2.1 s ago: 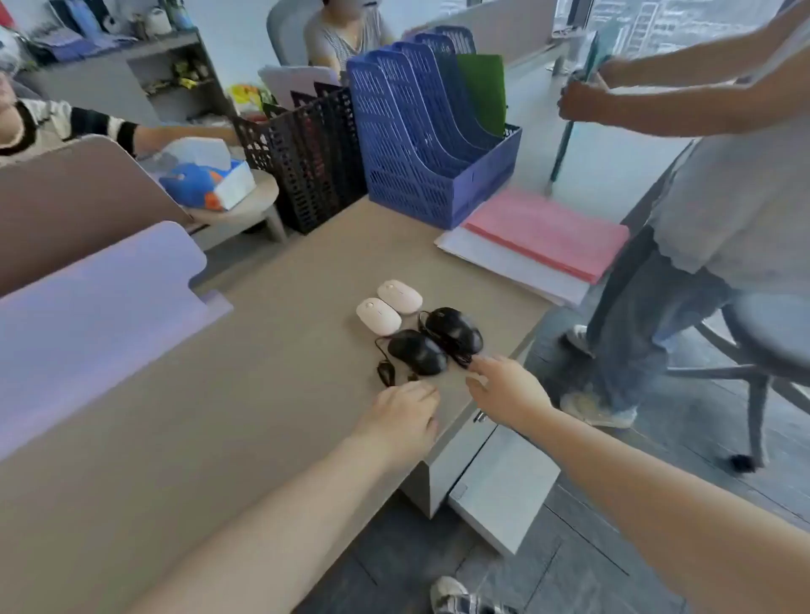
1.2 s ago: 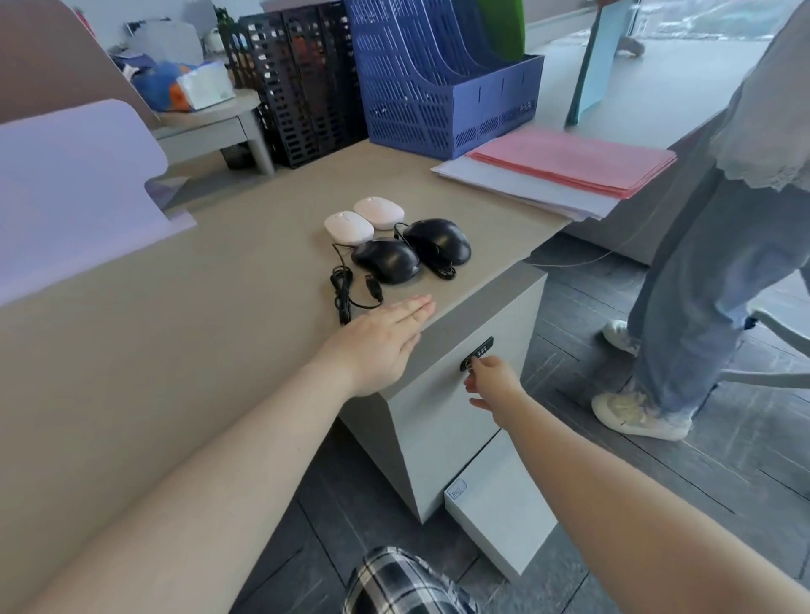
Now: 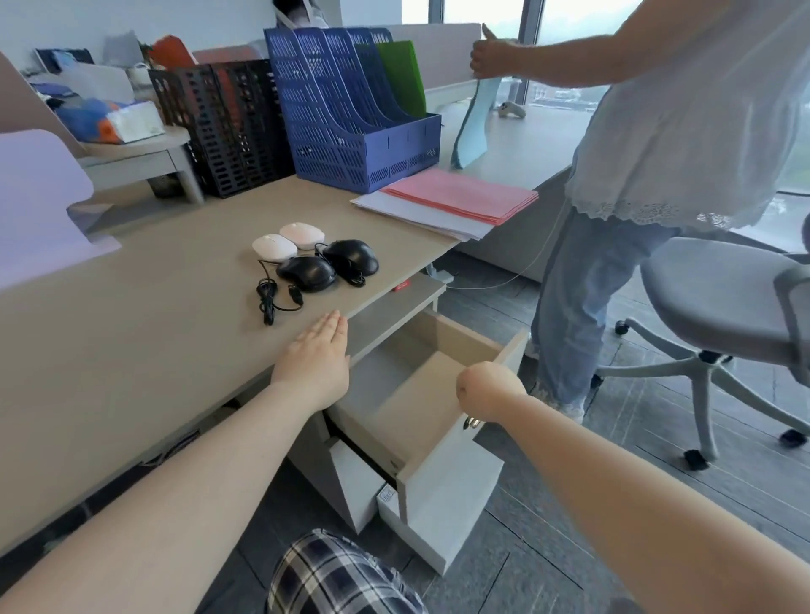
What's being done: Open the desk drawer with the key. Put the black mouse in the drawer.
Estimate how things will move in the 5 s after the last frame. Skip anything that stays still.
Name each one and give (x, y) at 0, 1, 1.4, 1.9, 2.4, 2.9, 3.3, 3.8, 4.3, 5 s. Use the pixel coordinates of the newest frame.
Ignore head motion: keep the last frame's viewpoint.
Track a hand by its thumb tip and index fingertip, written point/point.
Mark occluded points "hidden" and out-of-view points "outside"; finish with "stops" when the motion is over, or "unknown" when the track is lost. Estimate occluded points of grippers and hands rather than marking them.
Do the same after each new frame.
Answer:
desk drawer: (424, 399) (462, 431) stops
black wired mouse: (308, 272) (308, 272) (315, 274) (320, 276) (342, 291) (413, 321) (409, 381) (393, 394) stops
black wired mouse: (352, 258) (352, 258) (347, 259) (345, 262) (386, 271) (460, 317) (450, 364) (429, 371) (415, 371) (420, 373)
left hand: (347, 347)/(340, 307) (309, 306)/(296, 287) (335, 287)/(311, 247) (337, 289)/(322, 262) (329, 304)/(343, 281) (410, 333)/(425, 307) (411, 388)/(421, 372) (426, 402)/(401, 374) (416, 400)/(398, 376) (390, 327)/(388, 330)
right hand: (477, 394)/(469, 404) (417, 318)/(410, 319) (347, 267)/(352, 235) (338, 272)/(346, 246) (380, 284)/(388, 256) (458, 326)/(465, 301) (450, 371)/(454, 352) (431, 390)/(431, 359) (416, 389)/(419, 362) (423, 317)/(421, 328)

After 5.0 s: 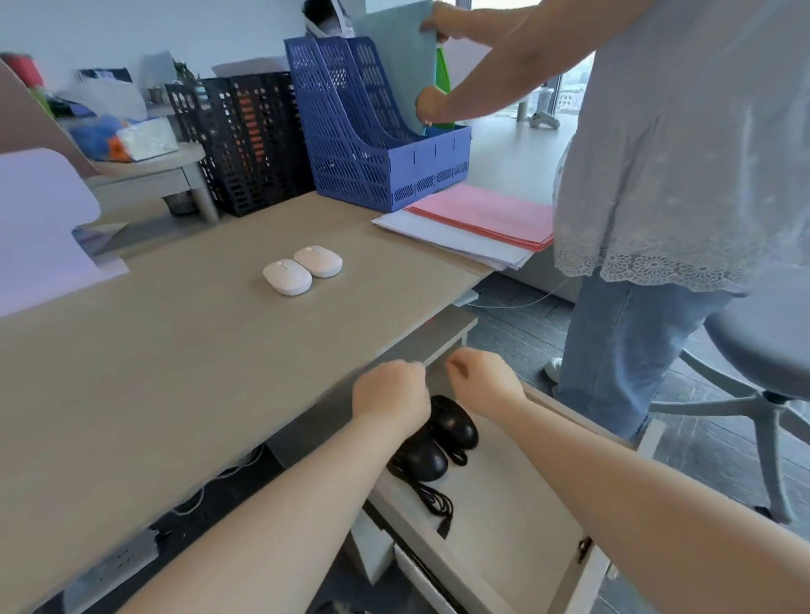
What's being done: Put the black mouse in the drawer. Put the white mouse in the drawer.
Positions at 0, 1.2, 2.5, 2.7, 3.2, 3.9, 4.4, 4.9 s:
desk drawer: (513, 494) (513, 494) (513, 494) (513, 494) (513, 494) (513, 494) (513, 494) (494, 484)
white wireless mouse: (287, 276) (294, 276) (473, 478) (477, 488) (479, 502) (481, 497) (479, 511) (479, 511)
pinkish white wireless mouse: (318, 261) (315, 256) (495, 443) (491, 457) (487, 465) (490, 468) (501, 478) (501, 478)
left hand: (415, 375)/(412, 377) (323, 283)/(274, 252) (505, 494)/(444, 426) (506, 505)/(449, 436) (502, 519)/(452, 453) (505, 523)/(451, 466) (481, 462)/(461, 442) (375, 346)/(350, 309)
right hand: (453, 361)/(450, 373) (314, 265)/(331, 247) (499, 456)/(510, 442) (491, 470)/(502, 454) (493, 490)/(505, 464) (488, 492)/(506, 466) (504, 448)/(510, 436) (597, 461)/(611, 413)

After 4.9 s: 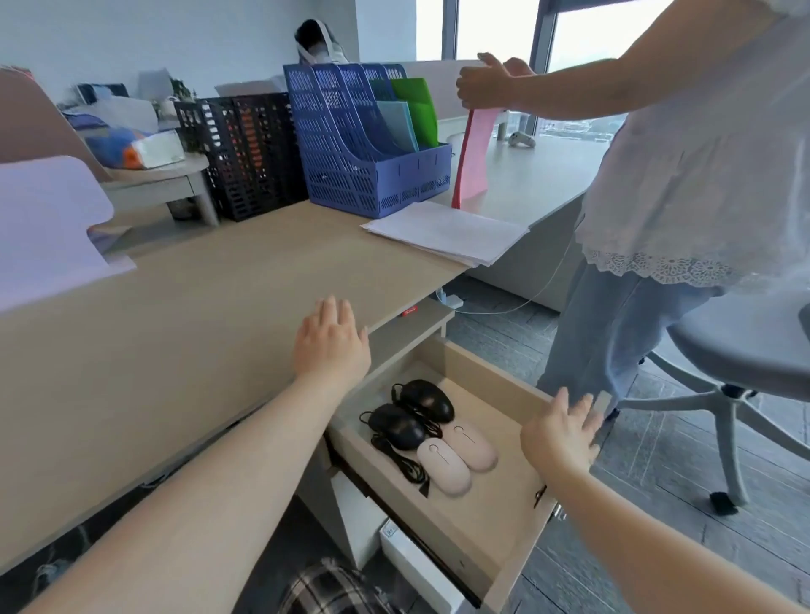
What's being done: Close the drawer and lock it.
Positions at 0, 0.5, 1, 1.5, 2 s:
desk drawer: (468, 456) (449, 440) (418, 412) (389, 396) (386, 393)
small metal key: (559, 511) (559, 511) (559, 511) (559, 511) (391, 387)
left hand: (361, 325)/(340, 295) (349, 325)/(324, 310) (347, 313)/(333, 295) stops
right hand: (552, 424)/(565, 386) (509, 411)/(525, 379) (458, 367)/(455, 377) (405, 376)/(398, 382) (409, 378)/(401, 377)

